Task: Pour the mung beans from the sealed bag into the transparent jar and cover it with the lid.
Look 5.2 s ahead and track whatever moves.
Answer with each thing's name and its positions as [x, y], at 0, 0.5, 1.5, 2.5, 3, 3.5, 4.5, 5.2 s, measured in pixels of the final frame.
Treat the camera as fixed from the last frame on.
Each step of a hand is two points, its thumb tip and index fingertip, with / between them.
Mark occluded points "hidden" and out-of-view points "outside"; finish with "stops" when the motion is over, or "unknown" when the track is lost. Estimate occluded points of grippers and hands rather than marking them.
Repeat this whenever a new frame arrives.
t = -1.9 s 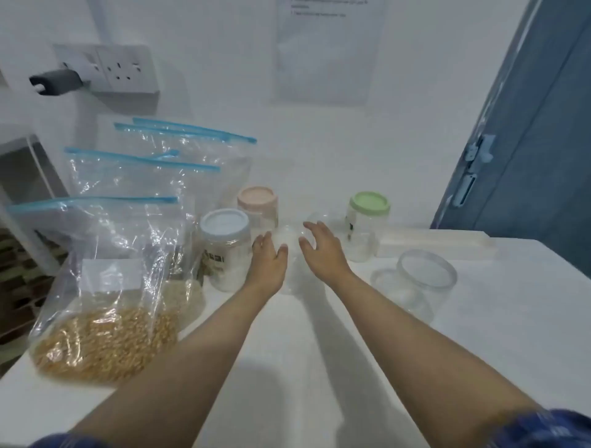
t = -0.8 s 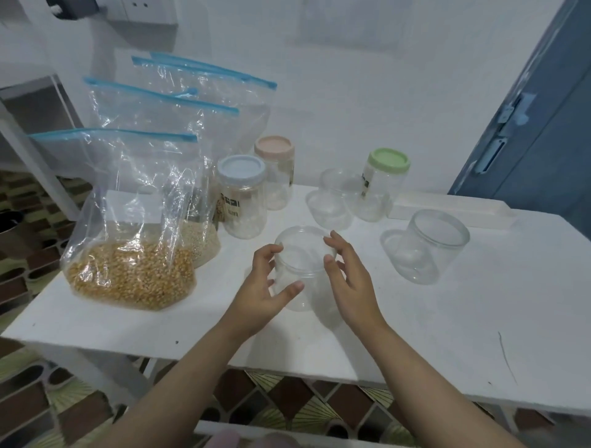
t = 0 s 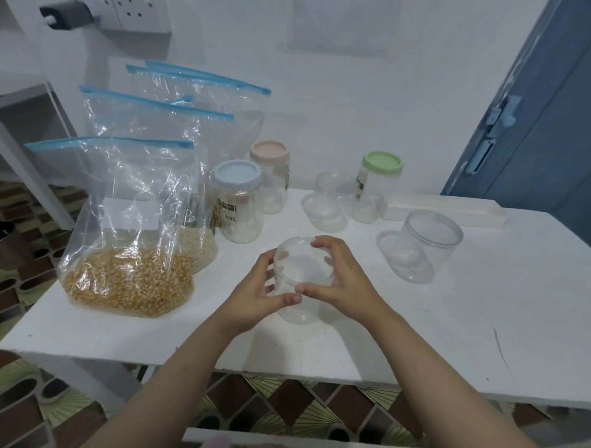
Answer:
clear plastic jar: [302, 282] [303, 283] [301, 282] [301, 282] [301, 282] [302, 282] [314, 269] [314, 269]
clear round lid: [305, 260] [305, 261] [303, 261] [303, 260] [303, 261] [336, 236] [366, 298] [371, 297]
left hand: [304, 296]/[290, 252] [298, 296]/[289, 255] [292, 296]/[287, 254] [293, 297]/[287, 253] [294, 296]/[287, 253] [298, 294]/[287, 249] [300, 274]/[276, 246] [59, 203]/[47, 191]
right hand: [296, 287]/[311, 245] [300, 285]/[307, 246] [312, 277]/[332, 247] [331, 262]/[331, 244] [300, 287]/[312, 248] [347, 241]/[344, 236] [378, 272]/[370, 263] [203, 200]/[192, 191]

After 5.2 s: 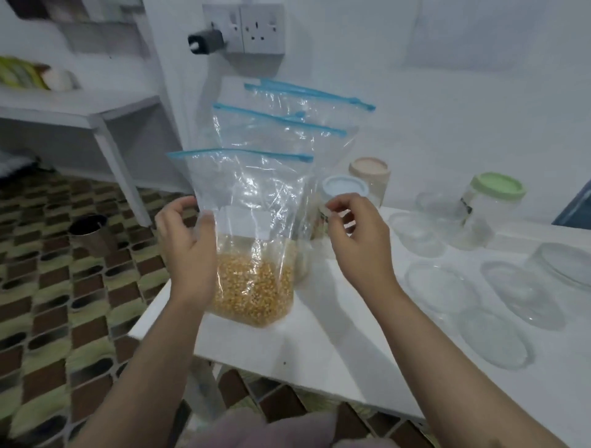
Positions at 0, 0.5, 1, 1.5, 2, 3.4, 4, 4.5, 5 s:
zip bag of green mung beans: hidden [235, 161] [235, 161] [235, 161] [235, 161] [254, 164] [261, 83] outside [343, 37]
zip bag of yellow corn kernels: [249, 236] [249, 236] [235, 231] [223, 231] [213, 252] [255, 255] stops
zip bag of white grains: [277, 194] [277, 194] [277, 194] [251, 203] [244, 232] [254, 214] stops
left hand: [205, 209]/[195, 198] [213, 173]/[183, 153] [222, 166]/[212, 154] [207, 178]/[216, 165] [204, 222]/[209, 208] [227, 144]/[226, 143] [213, 39]/[214, 41] outside outside
right hand: [334, 216]/[326, 207] [295, 180]/[315, 161] [294, 175]/[290, 170] [307, 178]/[303, 156] [295, 223]/[290, 217] [303, 141]/[297, 139] [323, 35]/[311, 37] outside outside

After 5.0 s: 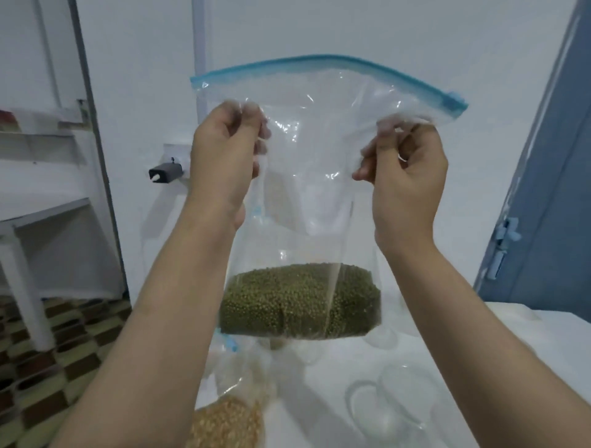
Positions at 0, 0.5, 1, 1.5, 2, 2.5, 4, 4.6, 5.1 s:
zip bag of green mung beans: [309, 203] [355, 328] [380, 356] [388, 367] [405, 401] [401, 382] [377, 367] [373, 345] [362, 327]
left hand: [250, 105]/[260, 120] [280, 246]/[294, 258] [298, 297]/[310, 303] [306, 291]/[255, 269] [402, 294]/[406, 281] [360, 281]/[360, 279] [310, 286]/[312, 281] [307, 249]/[304, 243] [340, 237]/[336, 226]
right hand: [390, 124]/[383, 129] [397, 260]/[395, 265] [428, 301]/[427, 304] [459, 269]/[435, 281] [408, 304]/[402, 306] [461, 290]/[452, 298] [427, 293]/[434, 272] [435, 281]/[442, 266] [436, 303]/[438, 280]

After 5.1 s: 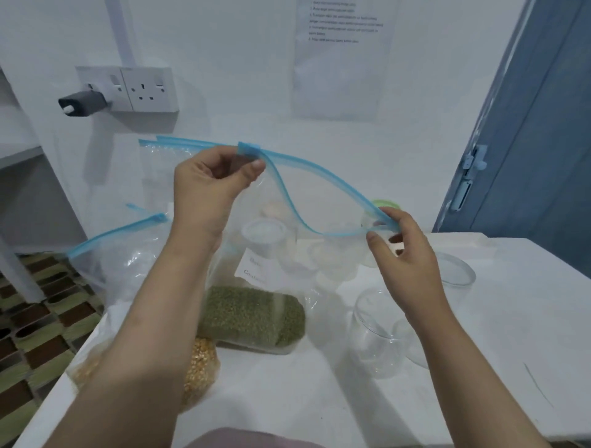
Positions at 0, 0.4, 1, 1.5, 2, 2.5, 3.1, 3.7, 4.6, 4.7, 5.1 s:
zip bag of green mung beans: [280, 259] [274, 273] [290, 275] [300, 259] [284, 270] [292, 279] [291, 281] [292, 283] [297, 238] [302, 241] [308, 245]
left hand: [262, 165]/[253, 153] [289, 187]/[286, 174] [238, 277]/[237, 285] [230, 215]/[240, 230] [227, 239]/[233, 242] [199, 256]/[206, 261] [201, 260]/[208, 242] [216, 256]/[214, 249] [202, 178]/[196, 168] [204, 175]/[194, 162] [189, 157]/[183, 144]
right hand: [369, 232]/[374, 209] [300, 207]/[311, 172] [330, 184]/[325, 191] [376, 181]/[370, 189] [353, 191]/[347, 200] [368, 203]/[362, 209] [371, 207]/[365, 215] [362, 208]/[355, 217] [402, 173]/[392, 181] [406, 178]/[396, 186] [422, 191]/[412, 202]

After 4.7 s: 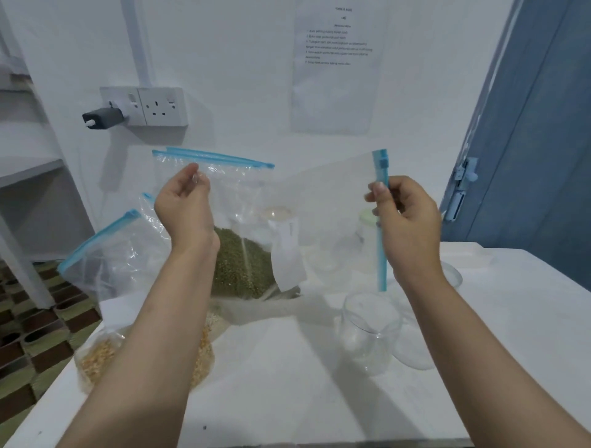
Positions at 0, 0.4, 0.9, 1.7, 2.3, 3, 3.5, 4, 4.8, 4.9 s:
zip bag of green mung beans: [289, 237] [295, 241] [306, 244] [309, 231] [308, 231] [309, 231] [312, 230] [316, 229] [318, 224] [319, 224]
left hand: [205, 179]/[197, 167] [192, 162]/[186, 151] [205, 158]/[198, 145] [216, 124]/[209, 105] [223, 122]/[217, 104] [224, 125]/[216, 108] [229, 125]/[221, 108] [234, 119]/[227, 103] [240, 111]/[233, 94] [239, 109]/[234, 92]
right hand: [380, 180]/[371, 187] [398, 193]/[389, 203] [411, 209]/[402, 215] [427, 204]/[415, 212] [426, 211]/[415, 218] [426, 212]/[415, 218] [428, 210]/[417, 216] [432, 211]/[424, 217] [439, 213]/[430, 217] [439, 213]/[431, 217]

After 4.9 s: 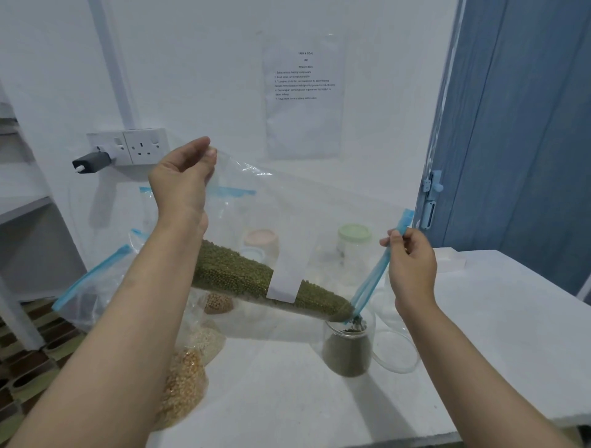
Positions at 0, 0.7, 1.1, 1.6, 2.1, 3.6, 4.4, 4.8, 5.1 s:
zip bag of green mung beans: [292, 248] [292, 247] [291, 247] [289, 248] [288, 246] [285, 242] [282, 241] [278, 241] [277, 239]
right hand: [397, 229]/[389, 233] [399, 231]/[390, 238] [397, 232]/[389, 238] [397, 230]/[388, 237] [398, 228]/[388, 233] [390, 227]/[384, 232] [387, 224]/[381, 230] [382, 222]/[376, 228] [381, 221]/[377, 228]

